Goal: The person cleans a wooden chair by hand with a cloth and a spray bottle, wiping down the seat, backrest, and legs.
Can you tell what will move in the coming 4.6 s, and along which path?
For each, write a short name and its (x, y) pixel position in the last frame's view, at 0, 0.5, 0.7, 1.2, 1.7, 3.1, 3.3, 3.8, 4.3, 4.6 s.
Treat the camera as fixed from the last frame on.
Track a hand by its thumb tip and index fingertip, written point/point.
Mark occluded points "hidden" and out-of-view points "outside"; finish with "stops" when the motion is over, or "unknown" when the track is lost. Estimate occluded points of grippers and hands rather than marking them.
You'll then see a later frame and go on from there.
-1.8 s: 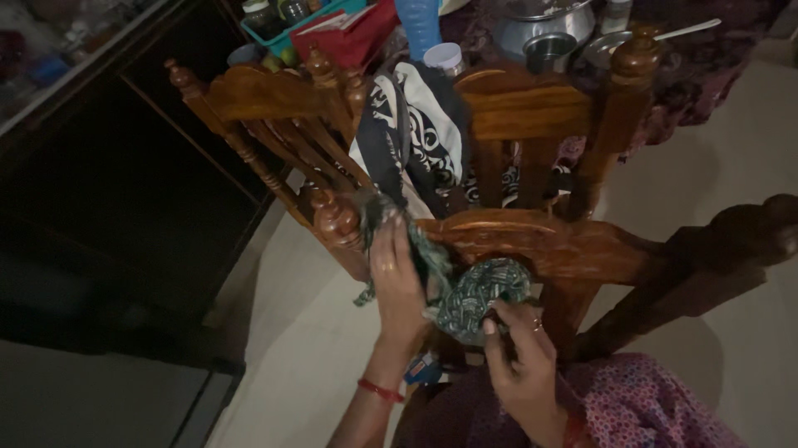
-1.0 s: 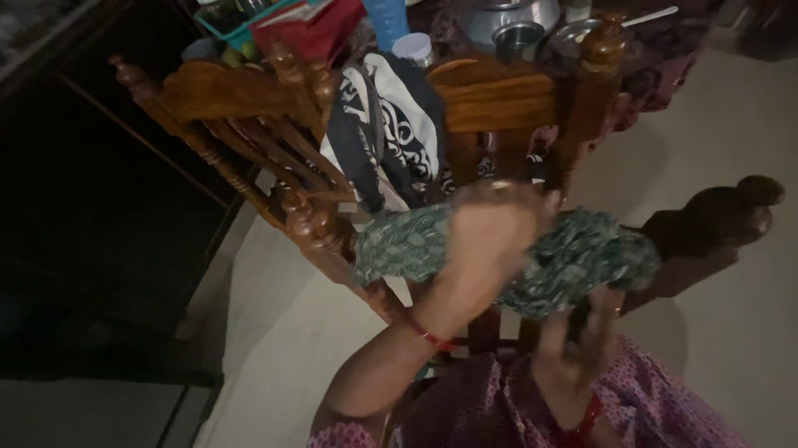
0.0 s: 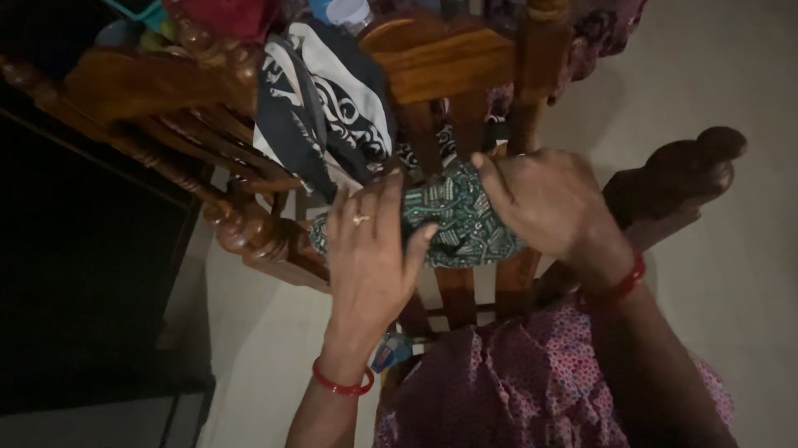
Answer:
green patterned cloth: (446, 221) (439, 217) (493, 215) (477, 187) (556, 191) (700, 153) (727, 125) (750, 126) (752, 111) (741, 118)
left hand: (435, 219)/(397, 173) (582, 216)/(524, 187) (638, 222)/(601, 181) (486, 223)/(464, 178) (527, 198)/(503, 151) (712, 204)/(657, 120) (731, 170)/(702, 92) (741, 186)/(728, 112) (781, 138)/(752, 91) (794, 179)/(753, 101)
right hand: (488, 170)/(508, 196) (563, 245)/(572, 228) (585, 253)/(601, 229) (488, 192)/(500, 154) (586, 227)/(596, 204) (739, 1)/(693, 43) (783, 90)/(752, 77) (795, 125)/(783, 82) (724, 141)/(766, 91) (714, 157)/(742, 115)

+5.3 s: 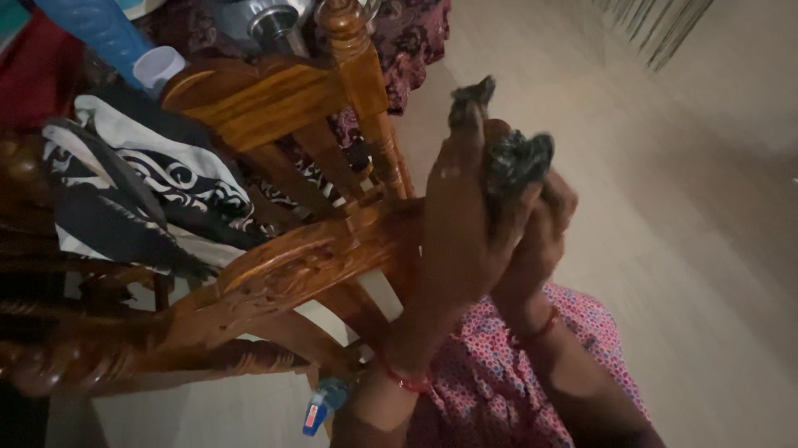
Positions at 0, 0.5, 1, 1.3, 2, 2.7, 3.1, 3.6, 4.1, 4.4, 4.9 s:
green patterned cloth: (511, 156) (506, 187) (497, 190) (491, 173) (490, 214) (488, 285) (355, 302) (380, 283) (373, 300) (389, 298) (322, 295)
left hand: (535, 181)/(489, 108) (538, 240)/(482, 157) (539, 249)/(448, 169) (518, 203)/(431, 132) (517, 323)/(457, 255) (467, 333)/(450, 314) (367, 321)/(350, 306) (385, 315)/(374, 302) (341, 320)/(330, 314) (328, 333)/(316, 329) (248, 367)/(238, 359)
right hand: (499, 193)/(517, 170) (489, 225)/(505, 205) (471, 216)/(472, 198) (484, 158)/(464, 140) (473, 230)/(469, 221) (488, 274)/(491, 262) (370, 299)/(361, 290) (407, 292)/(401, 275) (399, 293)/(387, 286) (431, 289)/(432, 282) (324, 318)/(326, 308)

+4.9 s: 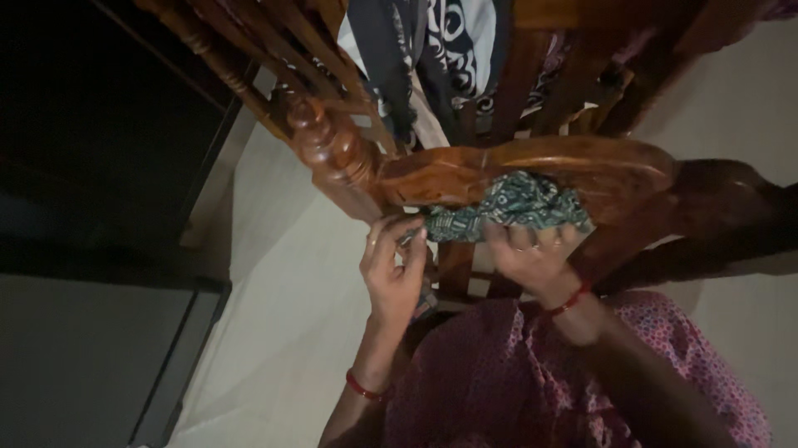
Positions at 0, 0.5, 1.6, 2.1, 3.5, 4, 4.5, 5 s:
green patterned cloth: (514, 208) (507, 217) (625, 251) (429, 264) (415, 281) (617, 308) (688, 321) outside
blue spray bottle: (425, 302) (425, 302) (425, 302) (425, 302) hidden (444, 304) (500, 304) (516, 275)
left hand: (423, 235)/(419, 223) (449, 235)/(445, 227) (552, 279)/(554, 269) (388, 262)/(383, 256) (397, 322)/(399, 292) (460, 322)/(444, 297) (517, 319)/(499, 287) (533, 287)/(518, 257)
right hand: (489, 229)/(497, 221) (494, 242)/(495, 239) (619, 266)/(622, 261) (461, 278)/(453, 273) (445, 297)/(436, 255) (642, 314)/(639, 279) (727, 331)/(720, 297) outside/(786, 252)

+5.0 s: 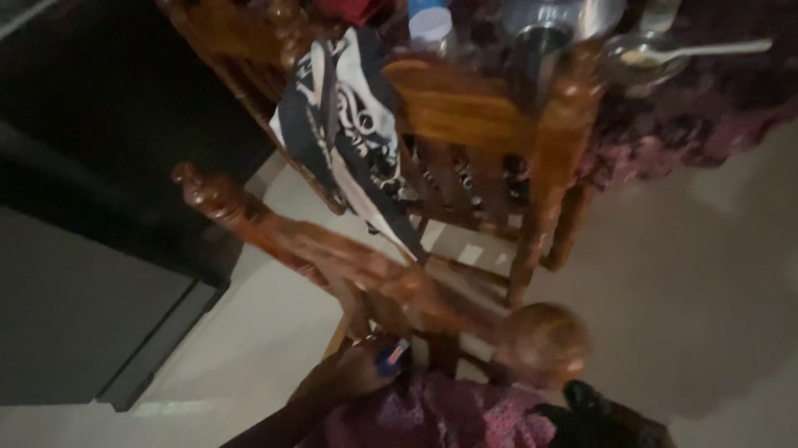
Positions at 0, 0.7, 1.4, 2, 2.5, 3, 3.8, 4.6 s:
green patterned cloth: (592, 413) outside outside outside outside outside (513, 416) (432, 342)
blue spray bottle: (393, 357) (393, 428) outside outside outside outside outside outside
left hand: (400, 371)/(401, 342) (410, 441)/(385, 414) outside outside outside outside outside outside
right hand: (587, 425)/(586, 400) outside/(715, 416) outside outside outside (599, 447)/(592, 417) (516, 406)/(504, 398) (431, 362)/(408, 340)

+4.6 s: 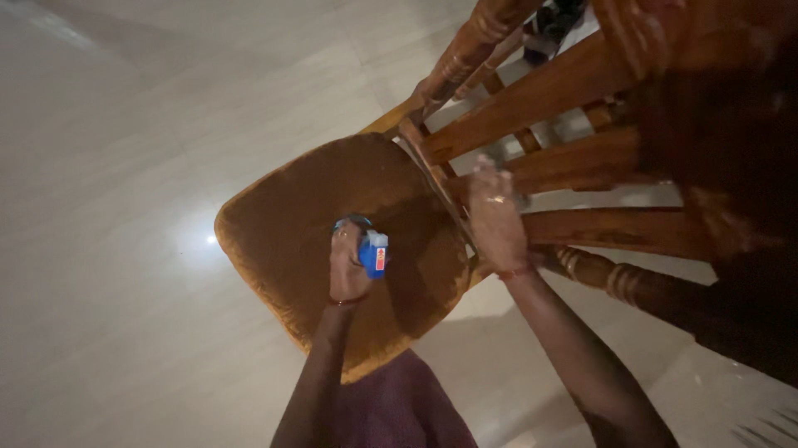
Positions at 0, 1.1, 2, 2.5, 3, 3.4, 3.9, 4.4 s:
green patterned cloth: (501, 189) (507, 98) (555, 76) (461, 199) (507, 233) (525, 129) (494, 142) (488, 137)
blue spray bottle: (370, 250) (364, 252) (368, 244) (394, 231) (474, 199) (447, 226) (442, 216) (452, 208)
left hand: (377, 246)/(369, 229) (379, 251)/(361, 230) (382, 246)/(363, 227) (419, 238)/(399, 206) (491, 221)/(477, 178) (463, 239)/(451, 214) (451, 232)/(445, 206) (458, 227)/(447, 197)
right hand: (479, 204)/(480, 168) (480, 123)/(479, 88) (552, 90)/(551, 49) (454, 224)/(447, 203) (525, 233)/(526, 205) (532, 135)/(529, 110) (495, 151)/(495, 140) (480, 168)/(482, 135)

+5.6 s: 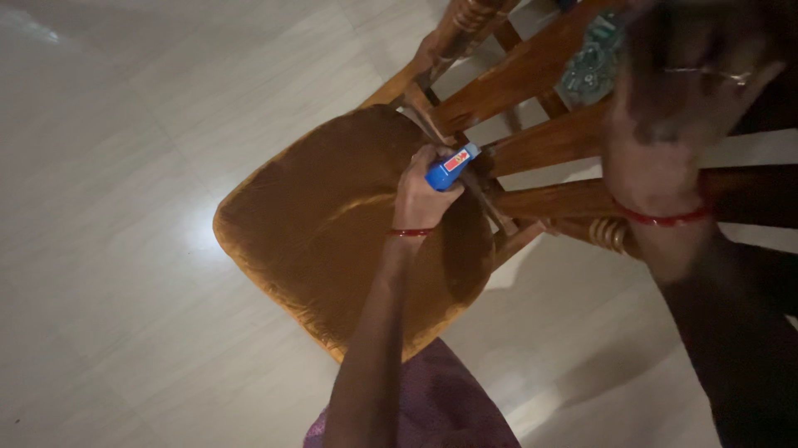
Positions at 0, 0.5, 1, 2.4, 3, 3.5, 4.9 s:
green patterned cloth: (601, 62) (595, 47) (511, 68) (550, 49) (605, 134) (493, 160) (540, 138)
blue spray bottle: (449, 168) (447, 166) (441, 169) (431, 174) (432, 181) (426, 181) (422, 179)
left hand: (458, 183)/(446, 153) (457, 181)/(444, 145) (452, 184)/(432, 147) (444, 188)/(432, 160) (443, 193)/(434, 170) (440, 194)/(433, 171) (436, 193)/(429, 165)
right hand: (643, 70)/(673, 30) (591, 61)/(596, 11) (501, 111)/(501, 80) (531, 96)/(524, 62) (584, 180)/(593, 148) (509, 193)/(504, 164) (539, 179)/(542, 146)

